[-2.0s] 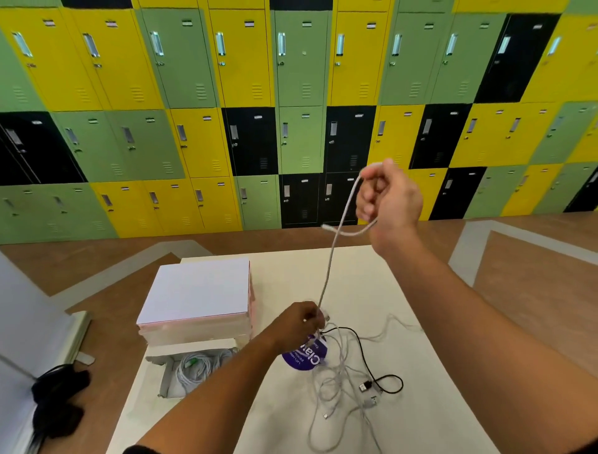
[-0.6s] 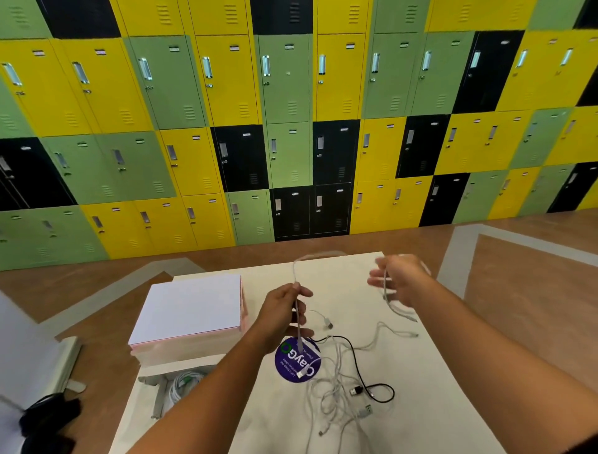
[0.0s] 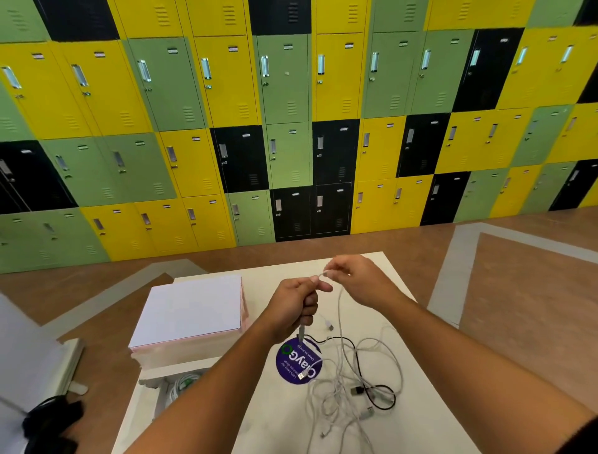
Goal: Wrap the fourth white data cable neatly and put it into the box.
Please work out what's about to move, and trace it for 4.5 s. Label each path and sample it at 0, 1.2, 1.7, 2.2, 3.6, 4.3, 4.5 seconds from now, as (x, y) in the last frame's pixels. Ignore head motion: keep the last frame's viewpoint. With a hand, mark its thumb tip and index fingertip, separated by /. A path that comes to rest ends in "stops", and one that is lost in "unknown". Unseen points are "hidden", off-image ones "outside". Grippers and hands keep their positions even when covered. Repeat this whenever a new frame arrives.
white data cable: (338, 304) (315, 277) (351, 306) (336, 298) (306, 276) (315, 281) (318, 282)
left hand: (315, 277)/(329, 292) (304, 259)/(312, 275) (309, 259)/(317, 276) (314, 259)/(324, 272) (302, 253)/(315, 272) (311, 261)/(325, 277) (315, 263)/(328, 280)
right hand: (327, 270)/(322, 271) (307, 280)/(309, 287) (315, 254)/(318, 265) (320, 243)/(319, 253) (302, 261)/(312, 264) (309, 255)/(321, 265) (313, 254)/(323, 266)

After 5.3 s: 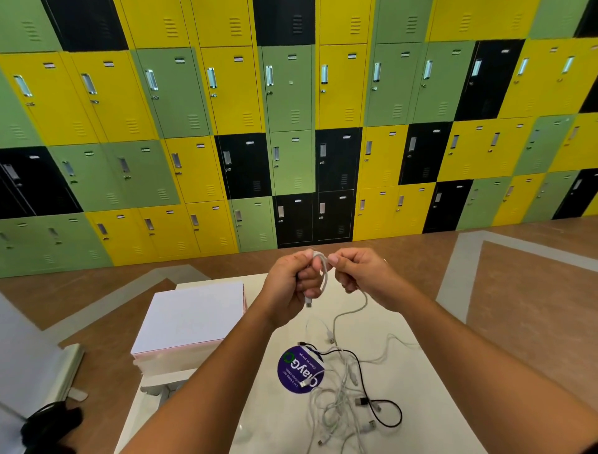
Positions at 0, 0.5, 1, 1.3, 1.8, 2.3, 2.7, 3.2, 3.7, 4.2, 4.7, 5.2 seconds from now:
white data cable: (322, 277) (297, 278) (316, 262) (305, 277) (312, 276) (316, 279) (302, 268) (306, 301) (311, 288) (315, 286) (313, 292) (315, 282)
left hand: (311, 253)/(321, 268) (278, 240)/(296, 244) (306, 245)/(311, 265) (306, 259)/(308, 285) (303, 252)/(306, 273) (305, 254)/(312, 273) (282, 237)/(301, 245) (305, 285)/(308, 303) (299, 265)/(300, 282) (305, 261)/(314, 284) (308, 263)/(315, 284) (302, 254)/(313, 275)
right hand: (328, 256)/(326, 271) (307, 295)/(298, 300) (310, 260)/(309, 262) (316, 263)/(319, 264) (316, 254)/(314, 259) (323, 260)/(315, 268) (314, 294)/(303, 300) (311, 291)/(308, 291) (314, 269)/(311, 282) (313, 272)/(318, 284) (316, 280)/(314, 287) (314, 269)/(310, 274)

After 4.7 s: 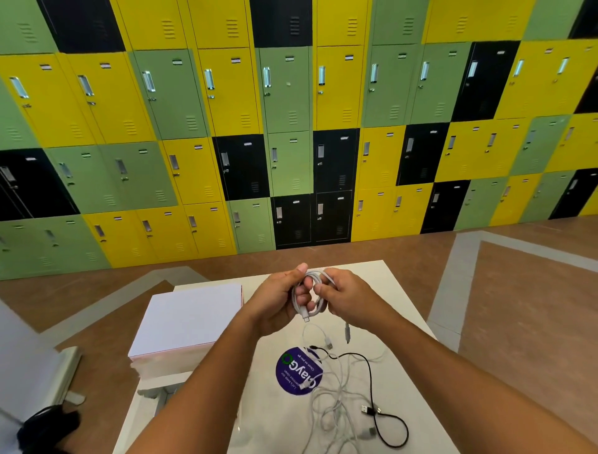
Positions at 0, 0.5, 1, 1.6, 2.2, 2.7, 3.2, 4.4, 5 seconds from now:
white data cable: (311, 293) (313, 283) (312, 286) (306, 279) (309, 284) (307, 275) (282, 286) (297, 289) (295, 280)
left hand: (305, 265)/(313, 285) (299, 255)/(310, 276) (298, 252)/(305, 279) (291, 253)/(293, 277) (298, 253)/(305, 282) (294, 248)/(301, 275) (266, 252)/(276, 276) (301, 265)/(296, 275) (284, 254)/(289, 265)
right hand: (313, 282)/(312, 288) (311, 270)/(307, 275) (307, 271)/(305, 282) (324, 262)/(324, 264) (315, 269)/(300, 286) (301, 290)/(304, 276) (302, 313)/(298, 311) (320, 311)/(311, 314) (316, 275)/(314, 274)

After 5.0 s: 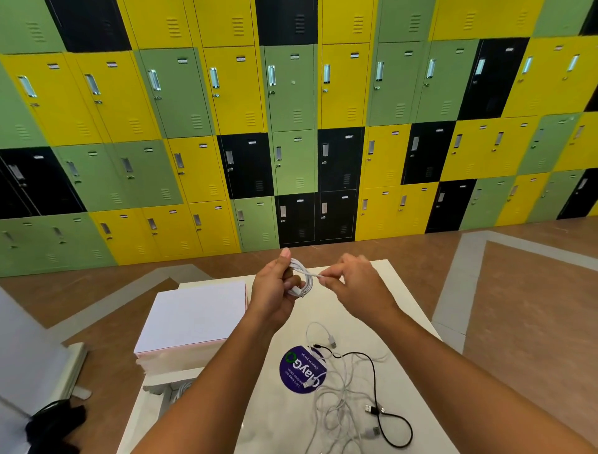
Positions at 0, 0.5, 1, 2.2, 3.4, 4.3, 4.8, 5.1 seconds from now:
white data cable: (300, 279) (309, 275) (309, 279) (301, 281) (311, 277) (312, 278) (308, 274) (300, 273)
left hand: (289, 253)/(294, 264) (300, 247)/(305, 263) (308, 249)/(307, 267) (292, 253)/(296, 265) (303, 261)/(309, 262) (306, 257)/(311, 259) (298, 253)/(303, 254) (288, 255)/(292, 256)
right hand: (321, 274)/(318, 273) (332, 266)/(328, 260) (315, 283)/(314, 280) (313, 293)/(307, 287) (329, 274)/(318, 263) (327, 281)/(328, 278) (318, 278)/(326, 276) (314, 283)/(321, 280)

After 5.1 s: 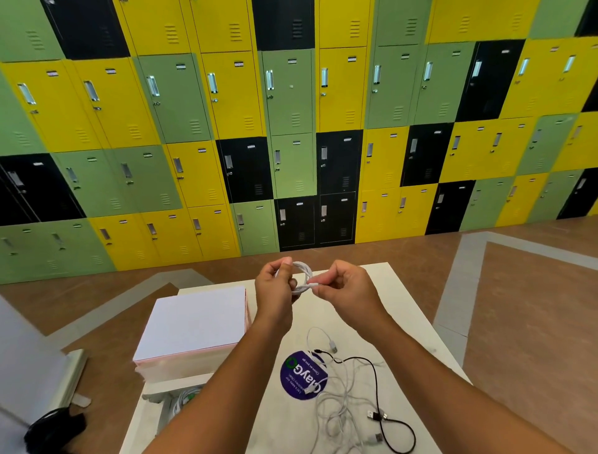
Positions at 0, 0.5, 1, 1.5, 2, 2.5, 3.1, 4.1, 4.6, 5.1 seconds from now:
white data cable: (299, 278) (299, 268) (317, 274) (314, 274) (308, 280) (308, 276) (314, 274) (221, 309) (152, 414) (187, 408)
left hand: (287, 260)/(291, 261) (285, 256)/(288, 252) (297, 250)/(309, 254) (304, 250)/(308, 253) (304, 259)/(306, 261) (292, 258)/(298, 259) (305, 267)/(306, 259) (210, 305)/(210, 299) (147, 409)/(148, 403) (181, 405)/(184, 394)
right hand: (313, 288)/(320, 286) (318, 283)/(321, 280) (322, 285)/(315, 275) (323, 276)/(328, 263) (315, 285)/(316, 283) (325, 277)/(326, 274) (335, 272)/(332, 267) (242, 298)/(241, 294) (177, 405)/(176, 399) (207, 414)/(202, 405)

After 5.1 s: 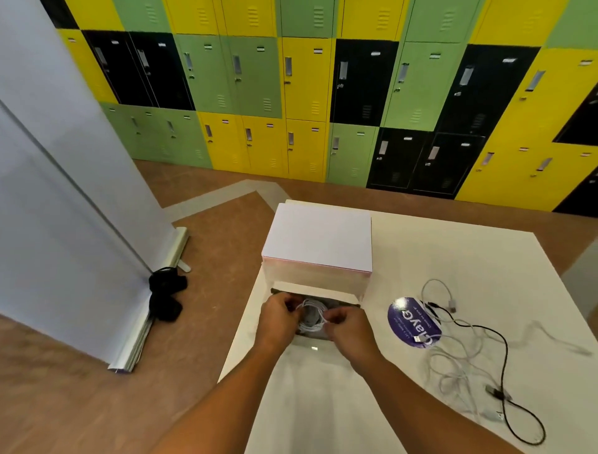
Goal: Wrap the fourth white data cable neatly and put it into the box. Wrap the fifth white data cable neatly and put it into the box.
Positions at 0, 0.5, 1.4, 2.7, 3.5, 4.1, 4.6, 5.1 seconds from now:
white data cable: (312, 315) (302, 316) (320, 310) (309, 319) (296, 310) stops
white data cable: (456, 367) (456, 367) (456, 367) (456, 367) (456, 367) (458, 360) (523, 307) (537, 300)
left hand: (300, 309)/(303, 301) (290, 310)/(296, 301) (311, 299)/(316, 291) (298, 306)/(299, 298) (426, 326)/(421, 326) (460, 328)/(471, 323) (470, 268)/(480, 277) (494, 223)/(500, 243)
right hand: (325, 326)/(322, 317) (312, 327)/(308, 319) (323, 323)/(329, 309) (313, 328)/(307, 316) (462, 333)/(452, 331) (480, 345)/(468, 332) (538, 264)/(541, 241) (515, 275)/(502, 276)

